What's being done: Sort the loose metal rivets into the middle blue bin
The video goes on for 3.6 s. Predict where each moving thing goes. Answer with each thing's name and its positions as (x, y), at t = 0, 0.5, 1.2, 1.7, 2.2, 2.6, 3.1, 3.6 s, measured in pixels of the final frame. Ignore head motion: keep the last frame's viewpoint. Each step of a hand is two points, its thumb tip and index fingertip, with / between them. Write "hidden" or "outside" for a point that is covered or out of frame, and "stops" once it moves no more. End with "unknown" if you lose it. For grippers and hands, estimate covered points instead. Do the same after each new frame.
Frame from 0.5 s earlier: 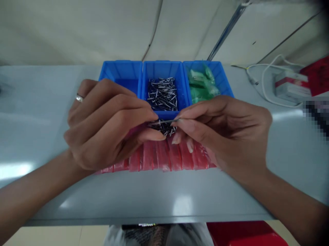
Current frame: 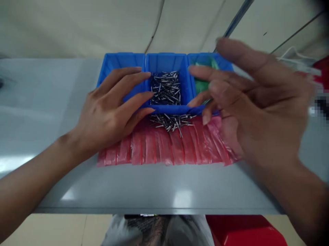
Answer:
left hand: (147, 113)/(153, 96) (144, 113)/(154, 102) (146, 113)/(156, 102) (164, 119)/(163, 114) (151, 141)/(155, 120) (137, 116)/(147, 102) (140, 115)/(154, 104) (147, 121)/(156, 106)
right hand: (210, 88)/(223, 42) (185, 108)/(184, 110) (171, 128)/(166, 134) (161, 123)/(177, 117) (174, 121)/(185, 111) (197, 100)/(188, 79) (174, 125)/(170, 127) (181, 111)/(183, 98)

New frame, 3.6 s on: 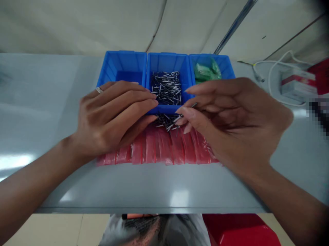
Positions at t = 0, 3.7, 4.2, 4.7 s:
right hand: (183, 111)/(186, 98) (188, 117)/(169, 122) (177, 129)/(163, 130) (176, 131)/(164, 132)

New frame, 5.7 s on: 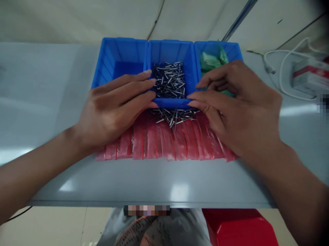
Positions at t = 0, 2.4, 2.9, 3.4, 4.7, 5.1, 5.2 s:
silver metal rivet: hidden hidden (175, 112) (166, 113) hidden hidden hidden
right hand: (192, 98)/(190, 97) (179, 122)/(168, 119) (187, 109)/(184, 112) (181, 114)/(189, 102) (195, 103)/(189, 102) (180, 127)/(168, 125) (178, 125)/(167, 124)

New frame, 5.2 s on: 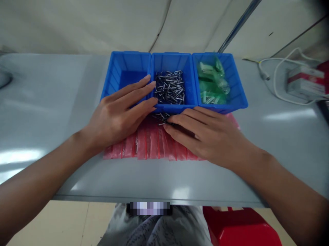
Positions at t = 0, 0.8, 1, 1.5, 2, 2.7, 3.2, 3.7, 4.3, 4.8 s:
silver metal rivet: hidden (173, 113) (171, 113) (170, 121) hidden hidden hidden hidden hidden hidden
silver metal rivet: hidden hidden hidden hidden hidden hidden (173, 116) (174, 106) hidden hidden
left hand: (148, 111)/(161, 102) (156, 117)/(158, 112) (155, 116)/(157, 110) (156, 128)/(151, 121) (149, 115)/(161, 105) (147, 110)/(160, 103) (157, 121)/(161, 115) (146, 115)/(163, 109) (147, 112)/(155, 106) (159, 126)/(160, 110)
right hand: (178, 128)/(168, 127) (185, 111)/(189, 110) (182, 114)/(187, 110) (178, 118)/(185, 117) (179, 127)/(168, 127) (185, 125)/(173, 126) (189, 112)/(185, 112) (193, 108)/(203, 89) (175, 127)/(167, 125) (178, 119)/(170, 118)

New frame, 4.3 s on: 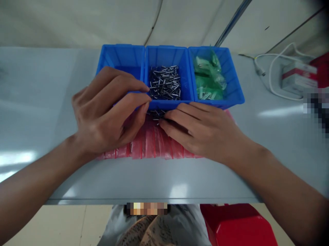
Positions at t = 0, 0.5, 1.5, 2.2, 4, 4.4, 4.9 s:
silver metal rivet: hidden hidden (165, 107) (171, 99) hidden hidden hidden
silver metal rivet: hidden hidden hidden hidden (165, 120) (166, 110) (167, 111)
left hand: (142, 109)/(150, 102) (155, 123)/(155, 106) (144, 110)/(180, 93) (127, 125)/(168, 114) (146, 122)/(164, 122) (142, 116)/(177, 93) (143, 117)/(176, 111)
right hand: (171, 124)/(163, 122) (174, 116)/(166, 114) (180, 108)/(192, 96) (190, 100)/(204, 85) (173, 125)/(172, 98) (184, 109)/(196, 93) (179, 111)/(198, 96)

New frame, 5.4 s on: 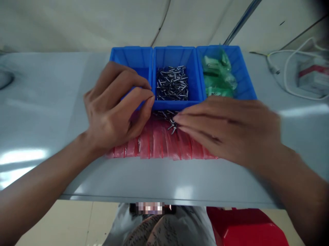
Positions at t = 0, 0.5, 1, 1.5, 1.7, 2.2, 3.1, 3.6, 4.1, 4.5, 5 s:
silver metal rivet: hidden hidden (172, 119) (173, 111) (174, 114) (173, 117) hidden hidden hidden hidden hidden
silver metal rivet: hidden hidden hidden hidden hidden hidden hidden (172, 114) (171, 115) (187, 88) hidden
left hand: (139, 107)/(162, 101) (147, 109)/(153, 105) (159, 119)/(175, 118) (154, 117)/(184, 104) (155, 118)/(196, 103) (160, 122)/(171, 120) (146, 115)/(172, 109) (151, 118)/(169, 117) (148, 120)/(178, 114) (140, 122)/(168, 119) (144, 123)/(158, 126)
right hand: (183, 123)/(173, 124) (181, 123)/(164, 122) (184, 116)/(179, 123) (186, 108)/(190, 106) (184, 111)/(192, 103) (183, 115)/(192, 108) (178, 125)/(160, 117) (183, 115)/(184, 118) (184, 116)/(193, 107) (205, 94)/(207, 85) (180, 126)/(166, 121)

